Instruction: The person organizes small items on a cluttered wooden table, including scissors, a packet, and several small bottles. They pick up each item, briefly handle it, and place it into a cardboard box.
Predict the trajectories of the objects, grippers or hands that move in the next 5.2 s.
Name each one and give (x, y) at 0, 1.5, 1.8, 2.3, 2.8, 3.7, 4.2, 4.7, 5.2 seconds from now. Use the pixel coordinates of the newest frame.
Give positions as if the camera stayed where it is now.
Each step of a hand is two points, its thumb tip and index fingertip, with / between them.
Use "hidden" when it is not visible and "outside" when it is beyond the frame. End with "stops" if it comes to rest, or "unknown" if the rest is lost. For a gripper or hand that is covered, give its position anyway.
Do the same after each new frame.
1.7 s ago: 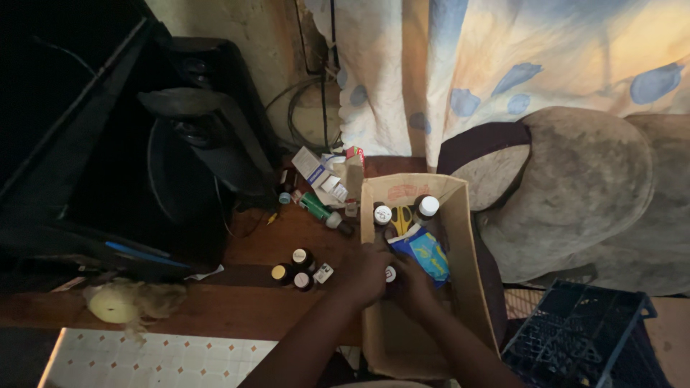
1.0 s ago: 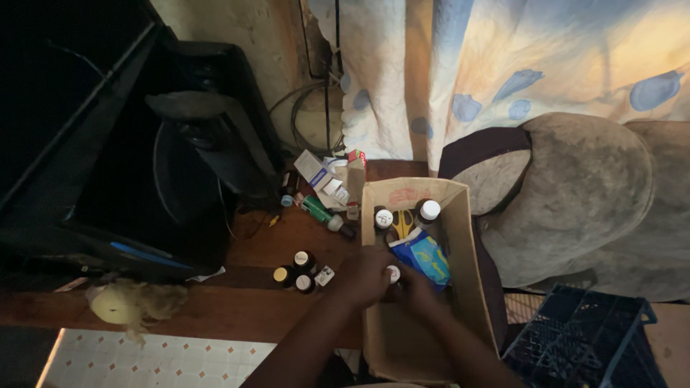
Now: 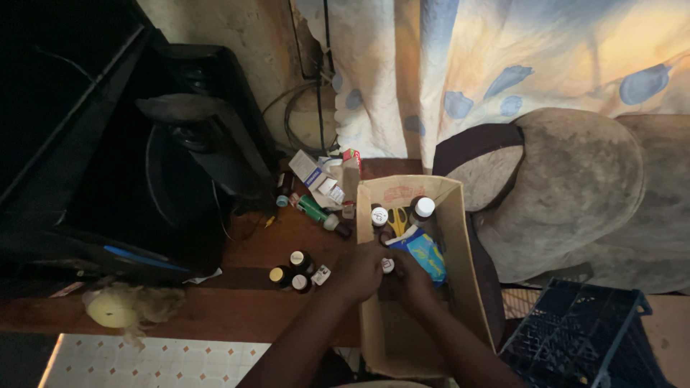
brown bottle with off-white cap: (300, 262) (362, 215) (385, 241) (407, 235) (421, 256) (394, 285) stops
brown bottle with pinkish-white cap: (301, 283) (301, 283) (301, 283) (301, 283) (301, 283) (301, 283) (324, 264) (351, 241) (384, 212)
left hand: (382, 263)/(391, 256) (364, 205)/(343, 215) (386, 212)/(367, 217) (402, 256)/(397, 226) (395, 258)/(390, 240) (390, 257)/(385, 245) (316, 263)/(311, 258) (310, 274)/(309, 265) (376, 228)/(362, 212)
right hand: (385, 279)/(386, 255) (366, 255)/(379, 215) (376, 262)/(387, 229) (422, 241)/(413, 229) (409, 264)/(416, 240) (386, 294)/(394, 274) (394, 260)/(406, 236) (395, 257)/(406, 234) (403, 246)/(413, 218)

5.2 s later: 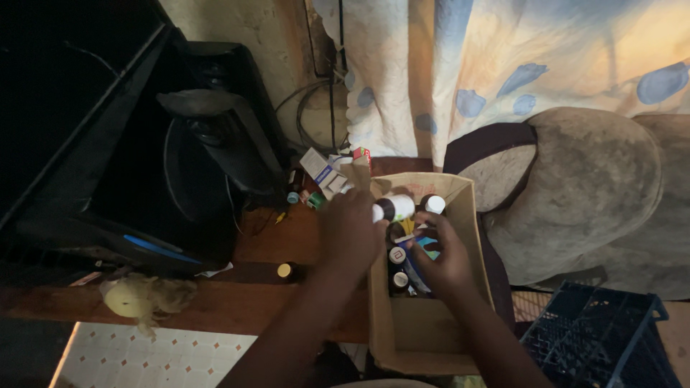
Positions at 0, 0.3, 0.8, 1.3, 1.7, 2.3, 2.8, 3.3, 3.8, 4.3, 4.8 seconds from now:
brown bottle with pinkish-white cap: (392, 209) (407, 234) (419, 251) (423, 282) (409, 304) (403, 310) stops
brown bottle with yellow cap: (288, 272) (288, 272) (288, 272) (288, 272) (288, 272) (288, 272) (321, 261) (357, 251) (394, 239) (415, 256) (443, 291)
left hand: (383, 226)/(370, 210) (413, 247)/(403, 222) (426, 261)/(419, 240) (406, 259)/(395, 243) (402, 260)/(393, 247) (386, 242)/(378, 231) (308, 255)/(302, 250) (302, 238)/(300, 232) (401, 249)/(397, 235) (433, 264)/(407, 248) (365, 240)/(354, 235)
right hand: (410, 244)/(420, 217) (416, 261)/(422, 233) (417, 275)/(420, 246) (421, 296)/(420, 276) (401, 303)/(400, 288) (400, 315)/(400, 291) (405, 277)/(407, 253) (396, 265)/(394, 241) (392, 271)/(401, 233) (415, 272)/(413, 244) (440, 298)/(441, 282)

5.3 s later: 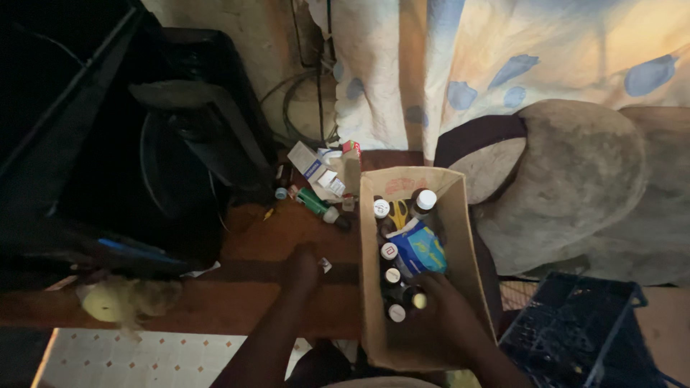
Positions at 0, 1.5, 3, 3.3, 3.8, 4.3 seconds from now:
small silver blister pack: (325, 265) (412, 251) (426, 335) stops
left hand: (317, 258)/(316, 258) (403, 244)/(399, 237) (375, 235)/(367, 232) stops
right hand: (417, 306)/(413, 280) (424, 276)/(426, 247) (445, 273)/(448, 259) (455, 271)/(458, 257) (469, 263)/(478, 246) (469, 278)/(474, 258)

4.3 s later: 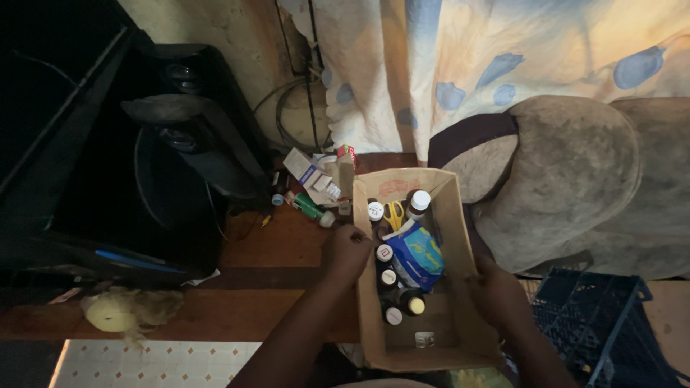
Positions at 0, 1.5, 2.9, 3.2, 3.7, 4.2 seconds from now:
cardboard box: (417, 269) (374, 251) (359, 233) stops
left hand: (368, 239)/(364, 238) (285, 265)/(277, 262) (272, 252)/(266, 255) (272, 250)/(268, 255) (272, 247)/(265, 240) (273, 248)/(265, 241)
right hand: (468, 280)/(473, 259) (440, 188)/(442, 170) (437, 195)/(439, 181) (438, 197)/(441, 185) (440, 196)/(442, 184) (433, 203)/(444, 185)

